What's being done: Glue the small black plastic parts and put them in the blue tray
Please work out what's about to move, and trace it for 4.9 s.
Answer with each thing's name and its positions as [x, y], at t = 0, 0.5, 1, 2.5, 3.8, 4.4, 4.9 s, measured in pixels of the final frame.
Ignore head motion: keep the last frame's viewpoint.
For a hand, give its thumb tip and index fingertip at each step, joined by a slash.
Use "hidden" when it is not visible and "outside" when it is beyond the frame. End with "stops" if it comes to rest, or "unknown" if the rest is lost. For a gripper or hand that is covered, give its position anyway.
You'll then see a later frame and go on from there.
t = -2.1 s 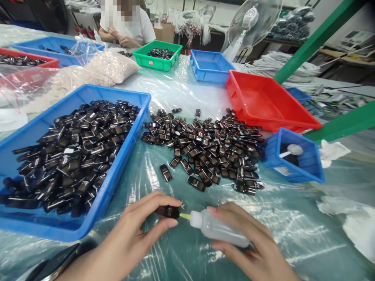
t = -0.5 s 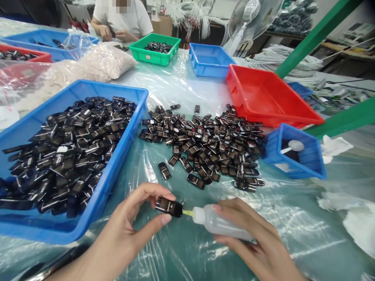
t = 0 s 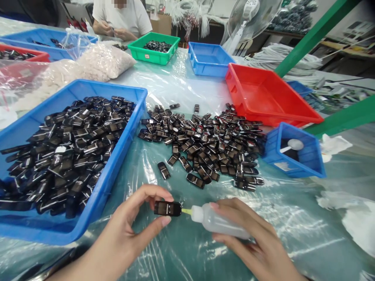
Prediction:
translucent glue bottle with yellow nozzle: [220, 221] [229, 191] [230, 190] [230, 190] [226, 194] [222, 201] [223, 222]
small black plastic part: [168, 208] [154, 190] [159, 200] [168, 224] hidden hidden hidden
small black plastic part: [164, 170] [164, 170] [164, 170] [164, 170] [165, 199] [167, 220] [162, 201]
left hand: [168, 213]/[171, 201] [160, 193]/[165, 179] [166, 202]/[172, 192] [157, 226]/[172, 221] [174, 197]/[168, 213] [187, 222]/[157, 232] [166, 205]/[169, 206]
right hand: [215, 229]/[207, 208] [223, 197]/[226, 182] [186, 212]/[179, 203] [181, 219]/[173, 217] [220, 196]/[217, 182] [213, 207]/[213, 189] [223, 221]/[206, 202]

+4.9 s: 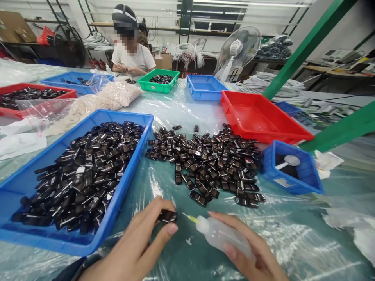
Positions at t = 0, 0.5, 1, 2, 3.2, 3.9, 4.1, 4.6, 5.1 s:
translucent glue bottle with yellow nozzle: [224, 237] [220, 245] [223, 246] [224, 247] [228, 243] [232, 246] [232, 246] [231, 245] [230, 239]
small black plastic part: [168, 216] [169, 224] [172, 233] [173, 236] [177, 226] [178, 234] [179, 235] [179, 235] [172, 222]
left hand: [171, 220]/[175, 221] [174, 233]/[177, 224] [180, 242]/[181, 230] [180, 247]/[180, 234] [171, 229]/[187, 214] [177, 239]/[189, 226] [177, 241]/[190, 227] [176, 240]/[190, 226] [171, 226]/[182, 212]
right hand: [224, 236]/[209, 219] [217, 249]/[208, 223] [213, 256]/[211, 233] [219, 260]/[211, 233] [215, 253]/[214, 226] [221, 261]/[215, 227] [223, 264]/[217, 228] [221, 261]/[218, 229] [220, 242]/[215, 219]

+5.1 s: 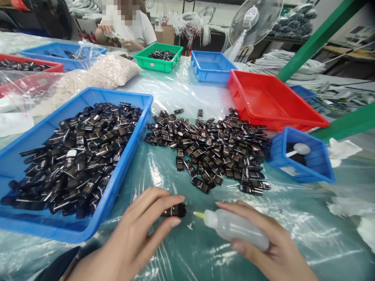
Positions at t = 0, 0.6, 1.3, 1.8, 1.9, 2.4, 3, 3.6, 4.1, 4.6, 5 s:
translucent glue bottle with yellow nozzle: [236, 228] [237, 196] [237, 196] [237, 196] [237, 196] [237, 195] [234, 198] [233, 201] [237, 212] [233, 227] [231, 228]
small black plastic part: [174, 211] [167, 199] [178, 220] [187, 239] [189, 244] hidden hidden hidden hidden hidden hidden
small black plastic part: [180, 165] [180, 165] [180, 165] [180, 165] [180, 165] [180, 165] [177, 182] [175, 199] [170, 212] [174, 203] [178, 212]
left hand: [172, 213]/[185, 199] [170, 203]/[177, 191] [181, 226]/[192, 217] [186, 244]/[204, 234] [181, 249]/[201, 232] [188, 193]/[193, 171] [174, 186]/[184, 171] [181, 198]/[184, 211] [186, 208]/[169, 226] [178, 208]/[187, 202] [185, 222]/[192, 210]
right hand: [225, 229]/[220, 206] [221, 228]/[221, 218] [199, 222]/[197, 225] [195, 239]/[191, 229] [198, 246]/[194, 238] [236, 199]/[236, 180] [232, 202]/[229, 186] [230, 207]/[229, 189] [231, 213]/[228, 193] [223, 230]/[227, 212] [222, 233]/[223, 215]

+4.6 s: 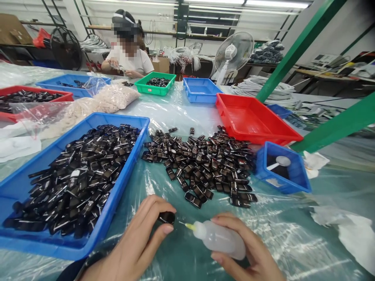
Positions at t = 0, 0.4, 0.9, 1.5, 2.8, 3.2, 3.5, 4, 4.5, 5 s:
small black plastic part: [166, 218] [170, 227] [171, 233] [171, 235] [176, 227] [175, 227] [175, 229] stops
left hand: [169, 220]/[177, 216] [174, 234]/[182, 223] [176, 238]/[182, 230] [178, 240]/[183, 232] [168, 230]/[185, 215] [170, 231]/[185, 216] [170, 233]/[184, 218] [172, 235]/[185, 221] [171, 234]/[184, 219] [169, 233]/[185, 220]

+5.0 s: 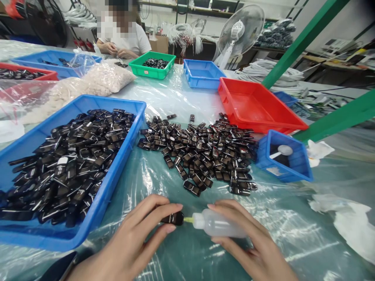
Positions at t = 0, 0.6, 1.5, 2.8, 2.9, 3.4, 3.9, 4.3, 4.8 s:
translucent glue bottle with yellow nozzle: [219, 224] [232, 197] [230, 199] [230, 196] [228, 195] [226, 198] [227, 199] [220, 217] [219, 235]
small black plastic part: [172, 219] [153, 190] [162, 210] hidden hidden hidden hidden hidden hidden
small black plastic part: [169, 162] [169, 162] [169, 162] hidden hidden [172, 198] [161, 209] [162, 207] [162, 211]
left hand: [167, 221]/[184, 209] [154, 191]/[160, 182] [162, 215]/[172, 206] [166, 189]/[174, 171] [178, 181]/[178, 162] [171, 194]/[182, 193] [169, 205]/[174, 197] [163, 205]/[177, 199] [159, 214]/[178, 199]
right hand: [218, 229]/[207, 210] [230, 202]/[231, 186] [178, 212]/[181, 215] [229, 200]/[234, 180] [225, 201]/[222, 186] [223, 202]/[220, 189] [222, 203]/[219, 189] [215, 225]/[207, 198] [216, 245]/[211, 215]

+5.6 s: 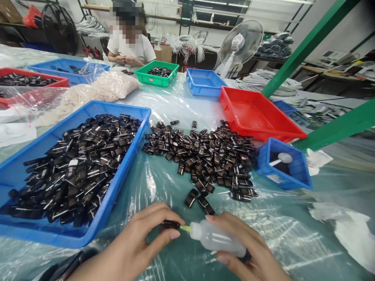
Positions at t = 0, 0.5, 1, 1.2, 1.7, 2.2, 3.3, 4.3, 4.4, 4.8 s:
translucent glue bottle with yellow nozzle: [217, 238] [217, 236] [216, 236] [216, 237] [216, 235] [217, 233] [219, 230] [229, 203] stops
small black plastic part: [169, 225] [167, 227] [167, 231] [166, 232] [166, 231] [174, 223] [171, 222] [158, 199] [160, 201] [164, 208]
left hand: [178, 227]/[186, 227] [180, 237]/[186, 225] [182, 242]/[184, 238] [183, 239]/[187, 236] [182, 239]/[185, 239] [167, 219]/[184, 216] [172, 226]/[182, 215] [162, 200]/[167, 191] [162, 203]/[168, 194] [164, 212]/[174, 202]
right hand: [218, 249]/[208, 221] [217, 244]/[208, 217] [218, 244]/[206, 220] [217, 244]/[205, 221] [216, 247]/[205, 222] [218, 244]/[207, 217] [219, 239]/[208, 215] [225, 206]/[228, 191] [236, 211]/[249, 196] [171, 224]/[165, 216]

